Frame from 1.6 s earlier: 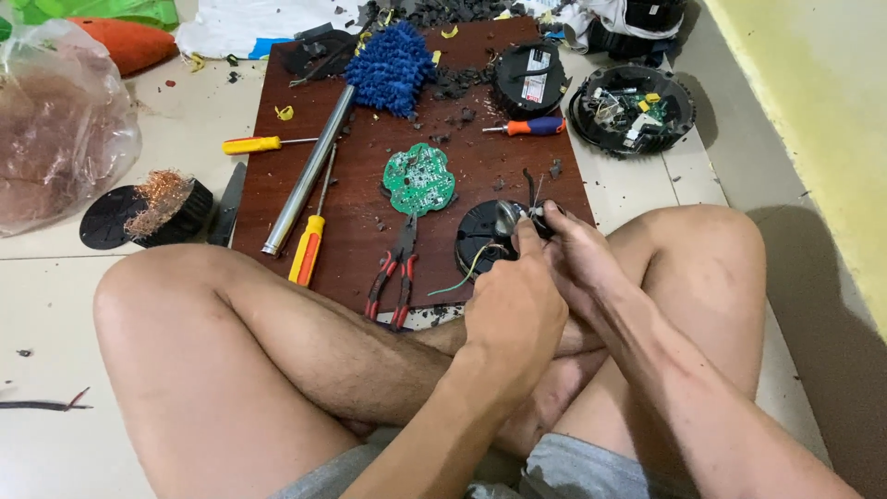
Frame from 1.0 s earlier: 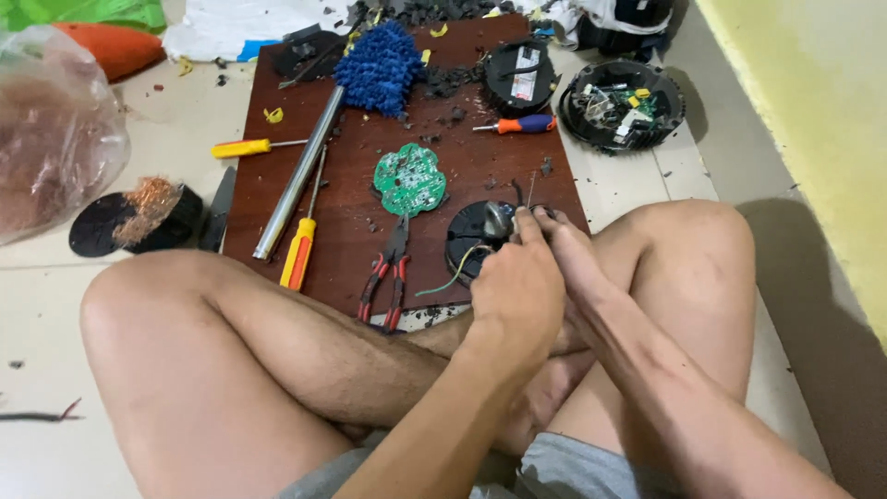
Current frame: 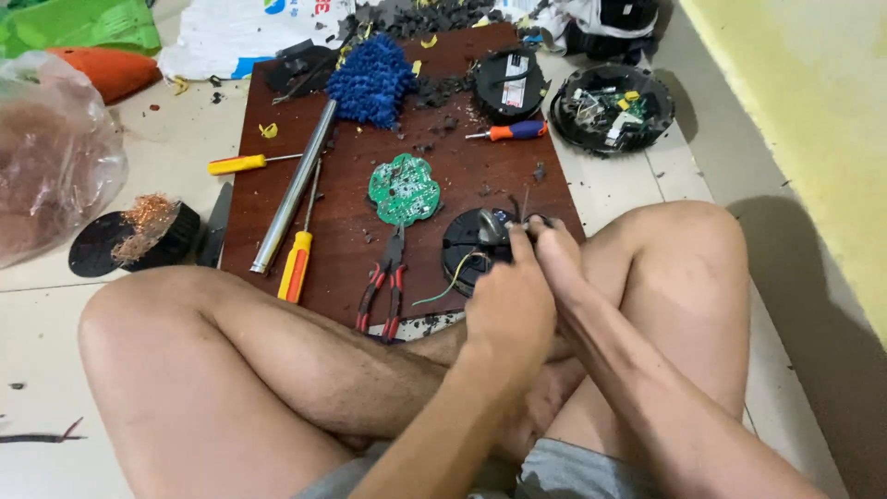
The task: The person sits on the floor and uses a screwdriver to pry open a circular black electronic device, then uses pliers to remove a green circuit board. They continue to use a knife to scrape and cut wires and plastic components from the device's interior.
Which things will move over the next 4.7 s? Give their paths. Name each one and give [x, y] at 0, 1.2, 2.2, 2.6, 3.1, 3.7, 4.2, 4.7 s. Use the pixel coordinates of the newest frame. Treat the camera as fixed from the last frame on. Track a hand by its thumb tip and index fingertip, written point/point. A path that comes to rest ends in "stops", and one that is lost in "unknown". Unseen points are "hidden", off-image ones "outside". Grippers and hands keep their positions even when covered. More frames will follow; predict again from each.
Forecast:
knife with wooden handle: [516, 230] [495, 274] [499, 268] [466, 251] [329, 250] stops
red and black pliers: [388, 274] [388, 274] [388, 274] [388, 274] [396, 248] [382, 249] [433, 215] [452, 223]
black wire coil with white connectors: [535, 226] [537, 219] [537, 217] [538, 214] [527, 208] [527, 204] [512, 216] [512, 225]
left hand: [524, 281]/[511, 233] [495, 284]/[493, 281] [491, 273]/[487, 286] [473, 258]/[475, 263] [419, 285]/[375, 257] [369, 265]/[360, 272] [417, 229]/[404, 214] [421, 234]/[418, 201]
right hand: [528, 221]/[521, 230] [541, 197]/[546, 196] [545, 183]/[529, 201] [550, 193]/[537, 209] [532, 203]/[529, 202] [543, 194]/[542, 203] [533, 191]/[535, 208] [524, 198]/[530, 211]

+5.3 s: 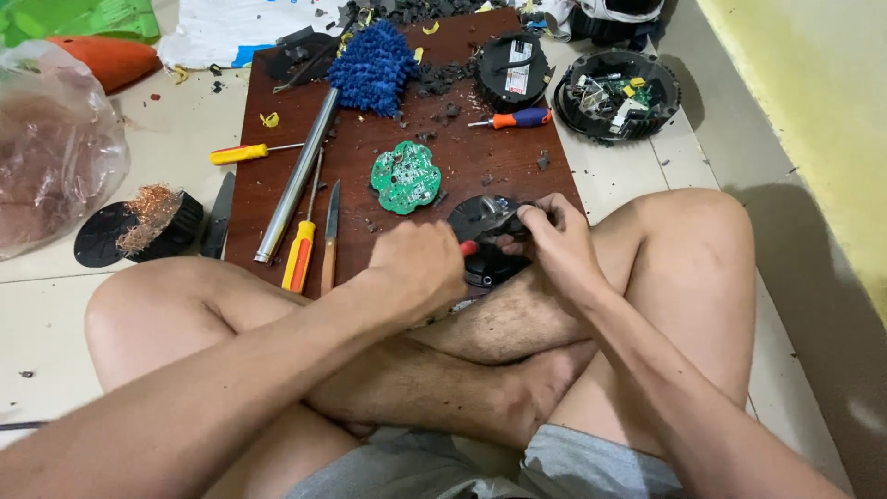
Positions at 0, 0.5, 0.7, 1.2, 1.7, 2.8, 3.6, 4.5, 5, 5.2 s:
knife with wooden handle: [330, 240] [330, 240] [330, 240] [330, 240] [330, 240] [317, 228] [334, 206] [518, 269] stops
red and black pliers: [473, 238] [461, 235] [466, 231] [494, 242] [425, 229] [350, 239] stops
black wire coil with white connectors: [524, 222] [528, 207] [534, 202] [559, 217] [524, 205] [536, 207] [551, 210] [547, 220] stops
left hand: [448, 254]/[436, 249] [450, 274]/[441, 263] [455, 273]/[446, 255] [466, 268]/[465, 242] [427, 266]/[416, 243] [367, 245]/[354, 236] [337, 229]/[318, 221] [503, 271]/[505, 279] [508, 267]/[505, 280] [509, 266]/[501, 282]
right hand: [524, 207]/[525, 214] [540, 197]/[541, 191] [550, 189]/[548, 187] [545, 211]/[556, 210] [541, 204]/[534, 205] [543, 186]/[538, 191] [560, 189]/[545, 190] [561, 195]/[554, 196] [558, 192]/[550, 191] [554, 194]/[547, 191]

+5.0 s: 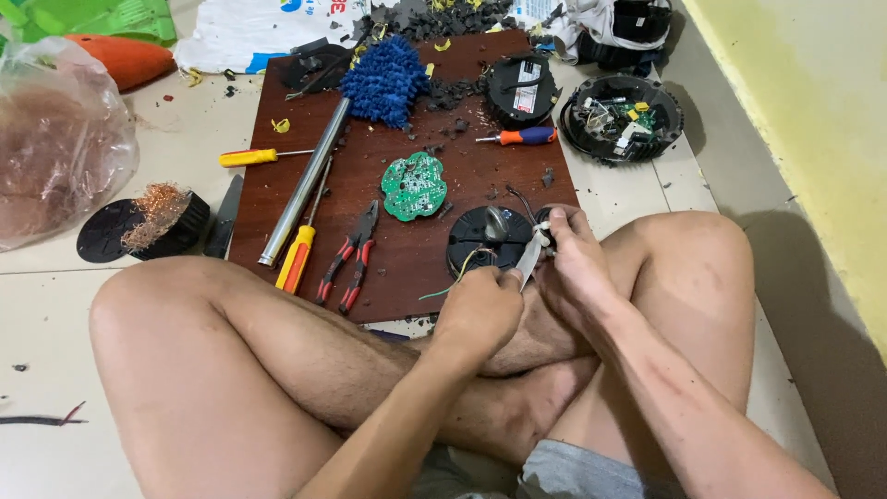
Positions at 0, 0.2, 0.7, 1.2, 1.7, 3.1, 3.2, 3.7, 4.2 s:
knife with wooden handle: [521, 272] [518, 269] [521, 262] [526, 251] [526, 247] [543, 249] [543, 245] [532, 323] [545, 244]
black wire coil with white connectors: [546, 229] [544, 229] [547, 223] [550, 229] [549, 231] [561, 230] stops
left hand: [508, 275]/[504, 289] [508, 275]/[499, 291] [517, 266]/[513, 282] [520, 256]/[509, 273] [519, 249]/[508, 274] [534, 250]/[539, 277] [535, 242]/[527, 271] [543, 238]/[543, 248] [539, 240]/[542, 268]
right hand: [558, 204]/[550, 203] [554, 206]/[547, 203] [555, 203]/[551, 198] [557, 196]/[543, 215] [556, 198]/[544, 218] [574, 200]/[561, 220] [570, 200]/[557, 222] [569, 194]/[552, 222] [577, 197]/[561, 225]

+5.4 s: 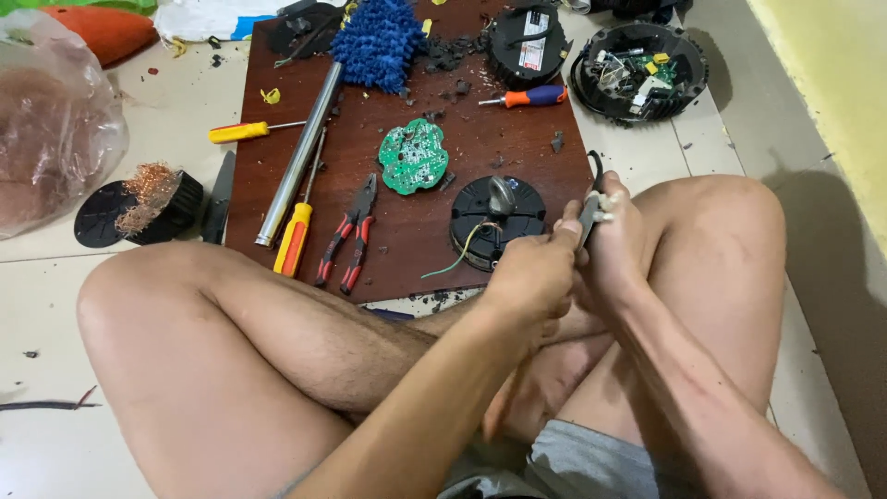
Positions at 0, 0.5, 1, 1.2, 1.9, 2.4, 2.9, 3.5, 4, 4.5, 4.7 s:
knife with wooden handle: [579, 243] [573, 250] [566, 321] [567, 253] [549, 240] [555, 241] [557, 241] [561, 234] [506, 258] [487, 261] [521, 236]
black wire coil with white connectors: [597, 205] [594, 204] [590, 204] [588, 205] [593, 196] [586, 197] [582, 201] [592, 203] [553, 238] [542, 241] [576, 209]
left hand: [564, 224]/[586, 267] [563, 217]/[582, 251] [574, 214]/[576, 232] [558, 207]/[577, 247] [551, 262]/[527, 236] [544, 252]/[517, 275] [557, 231]/[576, 270] [551, 260]/[537, 286] [491, 277]/[488, 306] [470, 269]/[459, 281] [512, 250]/[508, 263]
right hand: [608, 173]/[584, 202] [591, 163]/[579, 205] [589, 171]/[569, 202] [587, 175]/[564, 205] [596, 141]/[564, 183] [605, 164]/[581, 199] [600, 167]/[570, 195] [613, 162]/[584, 196] [557, 194]/[564, 249] [533, 195]/[555, 249] [582, 151]/[567, 190]

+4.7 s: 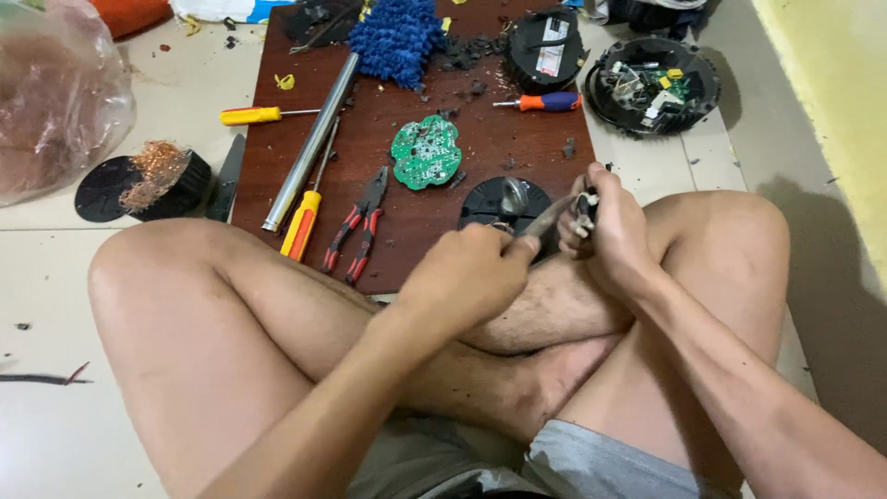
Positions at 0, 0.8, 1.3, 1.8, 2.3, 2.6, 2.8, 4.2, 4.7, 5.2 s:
knife with wooden handle: [532, 234] [556, 237] [556, 245] [555, 251] [533, 283] [554, 248] [547, 252] [565, 306] [520, 293] [568, 284]
black wire coil with white connectors: [583, 212] [589, 219] [587, 216] [584, 217] [586, 217] [594, 219] [600, 222] [604, 222] [568, 233] [606, 220]
left hand: [524, 247]/[516, 261] [541, 247]/[530, 271] [539, 266]/[537, 294] [540, 263]/[535, 299] [547, 243]/[540, 282] [543, 262]/[531, 287] [548, 263]/[530, 278] [585, 247]/[565, 279] [527, 263]/[517, 294] [592, 322]/[561, 301]
right hand: [593, 156]/[576, 194] [592, 163]/[579, 202] [594, 167]/[582, 197] [588, 172]/[580, 201] [599, 187]/[576, 225] [606, 185]/[591, 224] [605, 186]/[596, 224] [619, 179]/[601, 222] [582, 210]/[568, 234] [639, 187]/[599, 213]

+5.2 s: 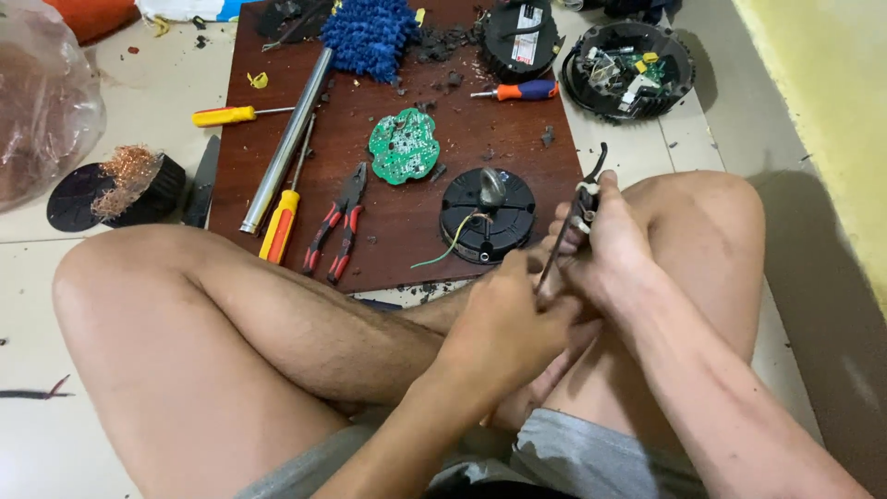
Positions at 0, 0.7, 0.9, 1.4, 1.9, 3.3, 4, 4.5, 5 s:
knife with wooden handle: [545, 273] [498, 237] [487, 224] [412, 163] hidden hidden [392, 215] [489, 197] [485, 218]
red and black pliers: [341, 216] [341, 216] [341, 216] [339, 214] [338, 213] [407, 193] [317, 222] stops
black wire coil with white connectors: [583, 208] [584, 205] [581, 197] [600, 153] [592, 167] [554, 190] [568, 198] [539, 228] [535, 210]
left hand: [568, 310]/[540, 290] [489, 261]/[454, 267] [482, 227]/[445, 264] [400, 171]/[401, 189] [381, 226]/[372, 216] [391, 218]/[386, 208] [399, 225]/[373, 215] [516, 220]/[507, 220] [540, 192]/[513, 216]
right hand: [614, 173]/[576, 201] [556, 192]/[572, 217] [548, 201]/[577, 215] [623, 143]/[616, 168] [602, 143]/[580, 152] [570, 165]/[552, 194] [558, 185]/[567, 199] [525, 203]/[536, 235] [528, 181]/[509, 194]

